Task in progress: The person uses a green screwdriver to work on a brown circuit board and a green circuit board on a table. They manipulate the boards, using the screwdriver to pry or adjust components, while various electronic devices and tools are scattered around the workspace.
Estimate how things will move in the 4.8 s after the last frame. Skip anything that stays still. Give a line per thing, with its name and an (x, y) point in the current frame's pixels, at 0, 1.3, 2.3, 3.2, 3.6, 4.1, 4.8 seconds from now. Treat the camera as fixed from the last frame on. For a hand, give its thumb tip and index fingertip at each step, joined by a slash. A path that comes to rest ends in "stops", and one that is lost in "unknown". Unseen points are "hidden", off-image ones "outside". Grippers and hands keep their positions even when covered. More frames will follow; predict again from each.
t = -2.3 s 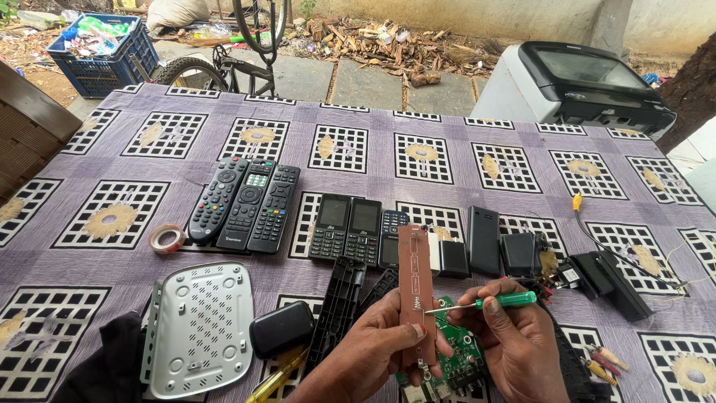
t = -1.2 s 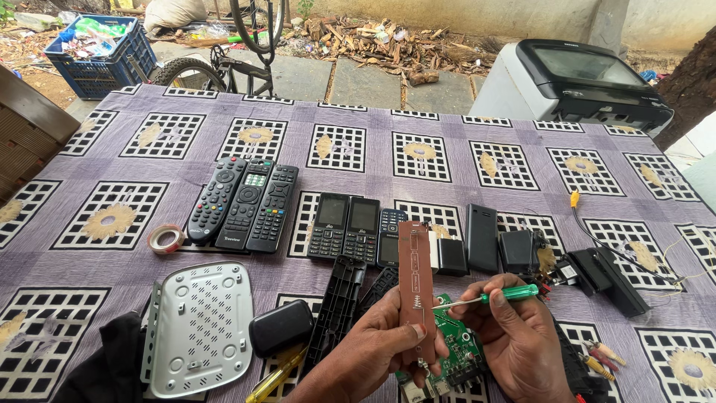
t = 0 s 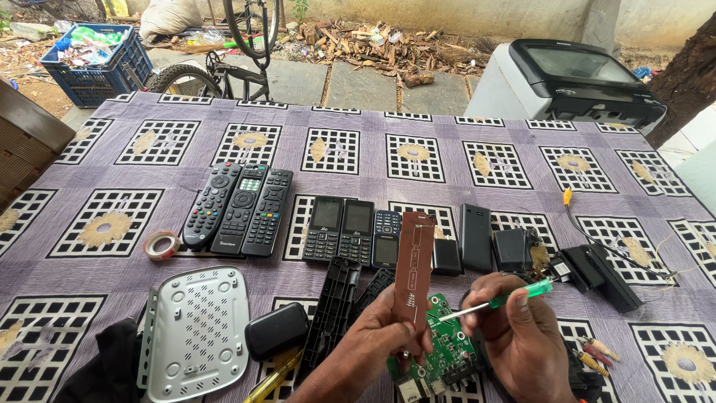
brown circuit board strip: (413, 283) (408, 285) (413, 285) (425, 291) (427, 295) (430, 296) (432, 299)
green-handled screwdriver: (497, 302) (471, 312) (477, 300) (474, 296) (469, 297) (465, 300) (465, 303)
left hand: (411, 330)/(427, 295) (404, 331)/(421, 295) (407, 329)/(422, 290) (419, 325)/(432, 309) (421, 325)/(431, 320) (421, 331)/(427, 327) (420, 337)/(431, 329)
right hand: (524, 288)/(484, 299) (466, 313)/(456, 310) (481, 297)/(466, 299) (480, 298)/(491, 270) (472, 299)/(486, 264) (466, 302)/(480, 265) (466, 306)/(477, 268)

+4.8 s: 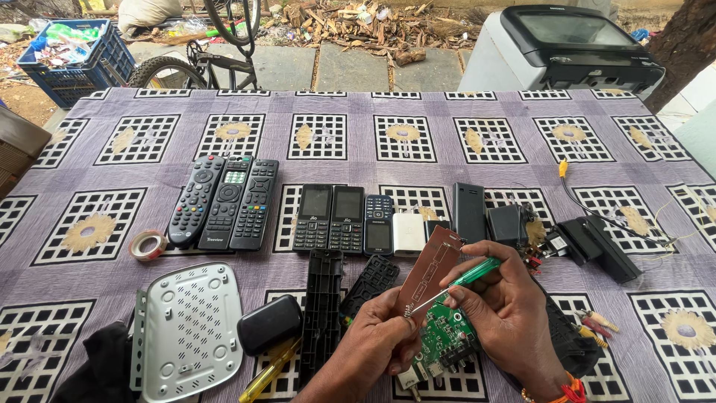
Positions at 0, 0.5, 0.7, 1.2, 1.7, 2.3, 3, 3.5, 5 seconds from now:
brown circuit board strip: (423, 284) (426, 283) (424, 281) (409, 275) (411, 278) (421, 271) (420, 277) (419, 280) (390, 394)
green-handled screwdriver: (455, 287) (469, 280) (479, 278) (477, 288) (449, 301) (450, 298) (459, 293) (459, 295) hidden
left hand: (412, 324)/(423, 315) (415, 321)/(427, 309) (409, 323)/(429, 296) (393, 293)/(429, 281) (401, 292)/(429, 288) (404, 298)/(413, 297) (415, 318)/(422, 281) (415, 318)/(420, 289) outside
right hand: (456, 290)/(465, 251) (470, 284)/(483, 248) (479, 281)/(499, 244) (474, 310)/(463, 260) (417, 339)/(413, 273) (430, 310)/(437, 279) (433, 308)/(429, 279) (433, 312)/(427, 280) (448, 389)/(425, 366)

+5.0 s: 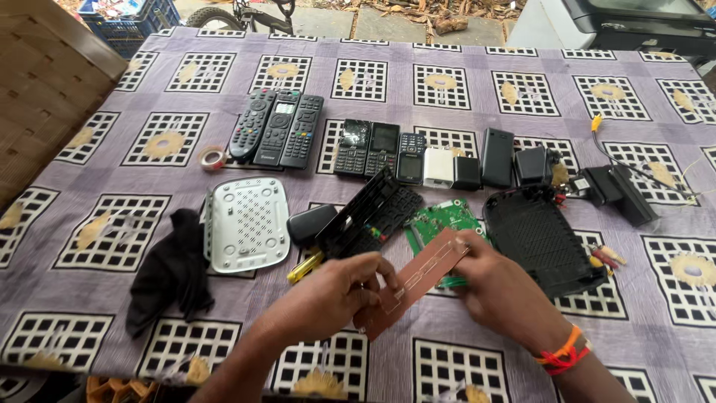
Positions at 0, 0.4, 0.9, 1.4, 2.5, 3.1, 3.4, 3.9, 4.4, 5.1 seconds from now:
brown circuit board strip: (414, 282) (414, 330) (411, 317) (407, 312) (409, 319) (416, 320) (416, 321) (419, 326) (423, 327) (417, 327)
green-handled screwdriver: hidden (604, 387) (526, 360) (507, 353) (449, 331) (454, 330) (453, 329) (453, 328) stops
left hand: (380, 297)/(393, 288) (380, 327)/(390, 320) (378, 368)/(408, 325) (360, 367)/(408, 326) (347, 360)/(411, 324) (353, 361)/(416, 319) (353, 362)/(415, 320) (393, 343)/(411, 327) stops
right hand: (462, 289)/(445, 269) (550, 357)/(546, 337) (514, 365)/(515, 350) (511, 366)/(506, 345) (457, 342)/(453, 326) (464, 343)/(456, 326) (465, 339)/(456, 325) (466, 334)/(456, 322) (463, 339)/(456, 326) (464, 330)/(455, 322)

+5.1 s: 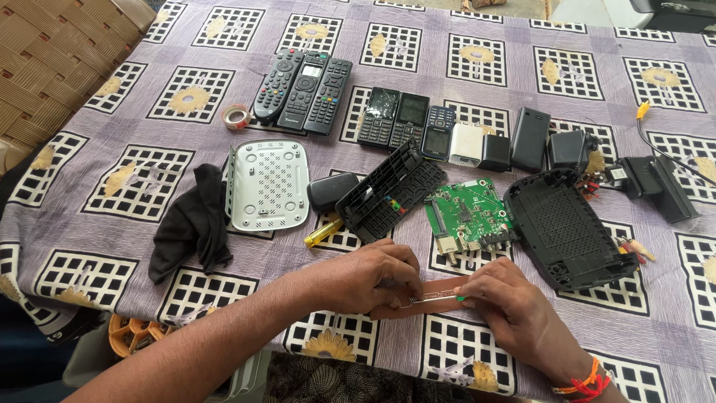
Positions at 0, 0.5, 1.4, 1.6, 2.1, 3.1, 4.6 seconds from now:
green-handled screwdriver: (460, 298) (460, 296) (457, 295) (456, 295) (456, 294) (467, 307) (448, 341)
left hand: (402, 306)/(418, 296) (404, 307)/(419, 297) (401, 308)/(419, 295) (403, 306)/(419, 296) (406, 306)/(420, 296) (400, 303)/(427, 295) (384, 332)/(386, 308)
right hand: (472, 306)/(464, 297) (479, 306)/(466, 296) (477, 305)/(463, 297) (476, 306)/(461, 297) (475, 307)/(458, 295) (484, 317)/(474, 305) (450, 350)/(451, 330)

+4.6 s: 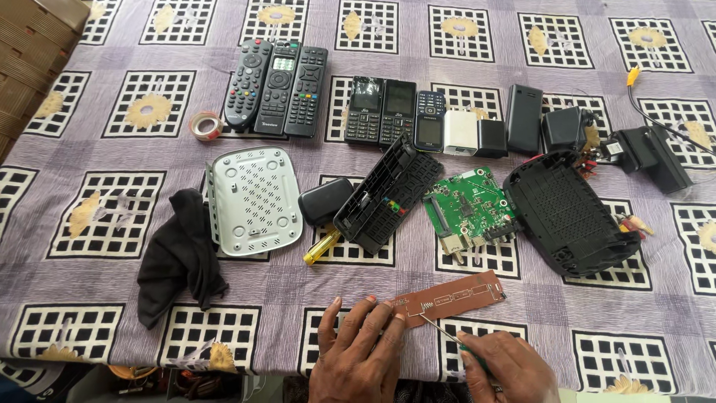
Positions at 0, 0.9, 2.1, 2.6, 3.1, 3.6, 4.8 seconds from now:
green-handled screwdriver: (463, 346) (459, 323) (458, 321) (466, 323) (486, 330) (473, 337) (465, 323)
right hand: (466, 355)/(465, 334) (475, 333)/(459, 314) (468, 330)/(452, 312) (478, 331)/(462, 314) (495, 341)/(488, 322) (475, 347)/(473, 326) (473, 334)/(463, 315)

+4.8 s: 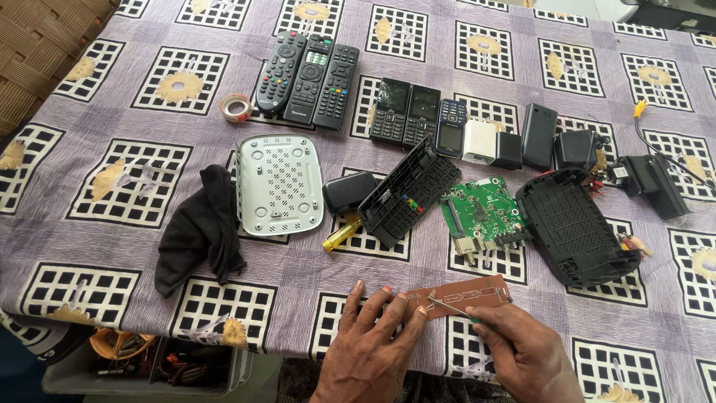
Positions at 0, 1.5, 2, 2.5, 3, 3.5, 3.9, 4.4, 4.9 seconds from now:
green-handled screwdriver: (474, 320) (481, 340) (480, 342) (473, 343) (477, 347) (523, 357) (474, 327) (471, 316) (462, 313)
right hand: (481, 331)/(473, 312) (486, 351)/(480, 327) (483, 347)/(481, 330) (477, 350)/(475, 330) (482, 352)/(481, 334) (504, 354)/(504, 331) (451, 327)/(447, 306) (443, 312)/(444, 309) (439, 309)/(438, 306)

